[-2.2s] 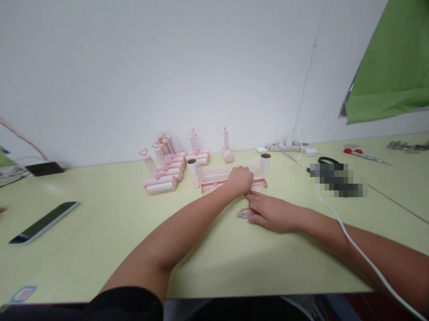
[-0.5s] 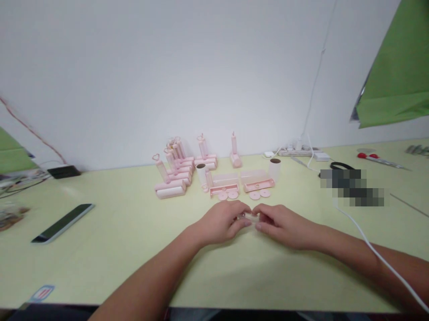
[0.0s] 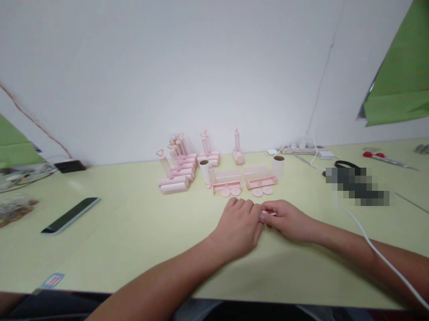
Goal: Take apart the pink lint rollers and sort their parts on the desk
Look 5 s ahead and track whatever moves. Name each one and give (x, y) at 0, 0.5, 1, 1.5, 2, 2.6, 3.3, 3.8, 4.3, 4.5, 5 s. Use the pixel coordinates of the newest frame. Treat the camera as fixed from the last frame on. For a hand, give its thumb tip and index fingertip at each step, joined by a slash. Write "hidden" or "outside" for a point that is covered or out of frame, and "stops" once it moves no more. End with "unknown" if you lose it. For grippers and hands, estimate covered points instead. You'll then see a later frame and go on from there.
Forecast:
clear pink handle tube: (255, 214) (258, 216) (257, 218) (244, 206) (242, 200) (251, 179) (279, 167) (277, 167) stops
pink heart-loop handle cap: (267, 215) (268, 212) (268, 215) (274, 185) (275, 184) (290, 173) (289, 177) (285, 177) stops
left hand: (259, 220)/(257, 215) (263, 224)/(257, 220) (269, 228)/(267, 222) (258, 213)/(252, 208) (243, 215)/(243, 200) (256, 188)/(256, 175) (284, 169)/(275, 153) (281, 173)/(273, 160) (279, 173)/(270, 171) (278, 172)/(270, 171) (269, 164)/(265, 161)
right hand: (259, 216)/(264, 224) (260, 215)/(274, 229) (263, 220)/(279, 228) (275, 186)/(271, 189) (275, 185)/(269, 186) (285, 173)/(292, 184) (288, 177)/(292, 184) (285, 179)/(290, 183) (280, 177)/(286, 180) stops

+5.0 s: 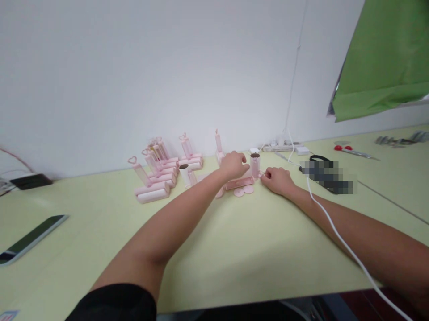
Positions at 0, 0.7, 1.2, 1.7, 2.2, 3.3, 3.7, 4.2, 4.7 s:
pink lint roller frame: (220, 155) (220, 155) (220, 155) (220, 155) (220, 155) (217, 159) (218, 138) (226, 168) (170, 171)
translucent lint roller cover: (221, 162) (221, 162) (221, 162) (221, 162) (221, 162) (219, 164) (223, 143) (237, 172) (230, 180)
white adhesive paper roll: hidden hidden hidden hidden hidden (218, 164) (223, 142) (236, 170) (177, 169)
pink roller handle with heart loop: (218, 142) (218, 142) (218, 142) (218, 142) hidden (215, 147) (213, 125) (199, 154) (139, 173)
left hand: (248, 166)/(244, 163) (234, 193)/(229, 191) (236, 193)/(231, 187) (236, 190)/(232, 185) (219, 140)/(217, 131) (212, 130)/(212, 128) (207, 109)/(205, 110) (199, 154)/(195, 146) (166, 165)/(172, 168)
right hand: (263, 176)/(268, 180) (255, 184)/(253, 184) (250, 191)/(253, 189) (250, 189)/(249, 183) (251, 185)/(248, 182) (249, 183)/(245, 185) (248, 174)/(246, 172) (232, 173)/(229, 164) (229, 191)/(228, 169)

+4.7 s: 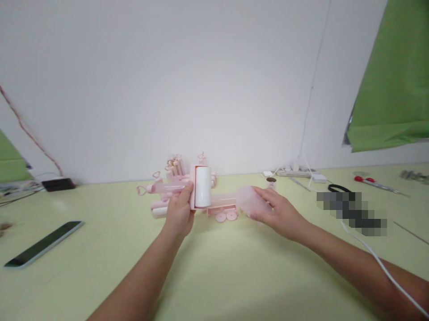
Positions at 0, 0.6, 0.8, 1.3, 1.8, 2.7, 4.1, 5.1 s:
pink lint roller frame: (194, 187) (218, 204) (230, 211) (263, 215) (252, 233) (248, 281) (242, 290) (256, 286)
translucent lint roller cover: (251, 202) (239, 230) (240, 230) stops
white adhesive paper roll: (203, 186) (225, 207) (239, 216) (275, 219) (265, 233) (254, 267) (244, 266) (255, 235)
pink roller handle with heart loop: (169, 187) (192, 198) (206, 205) (236, 213) (244, 232) (218, 316) outside outside
left hand: (195, 183)/(198, 185) (216, 199)/(219, 204) (233, 211)/(236, 208) (216, 201)/(216, 195) (251, 239)/(250, 233) (252, 239)/(239, 242) (234, 253)/(225, 264) outside
right hand: (252, 214)/(250, 190) (251, 233)/(243, 218) (247, 233)/(244, 210) (263, 220)/(261, 212) (255, 239)/(252, 225) (247, 271)/(238, 245) (241, 275)/(234, 261) (251, 240)/(248, 227)

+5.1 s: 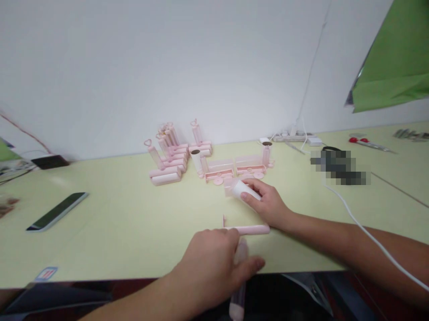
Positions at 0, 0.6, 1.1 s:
white adhesive paper roll: (247, 192) (257, 183) (255, 185)
pink roller handle with heart loop: (240, 272) (232, 246) (200, 199)
left hand: (252, 255)/(231, 254) (233, 249)/(233, 249) (201, 199)/(199, 198)
right hand: (243, 196)/(240, 186) (254, 181)/(251, 172) (253, 183)/(249, 173)

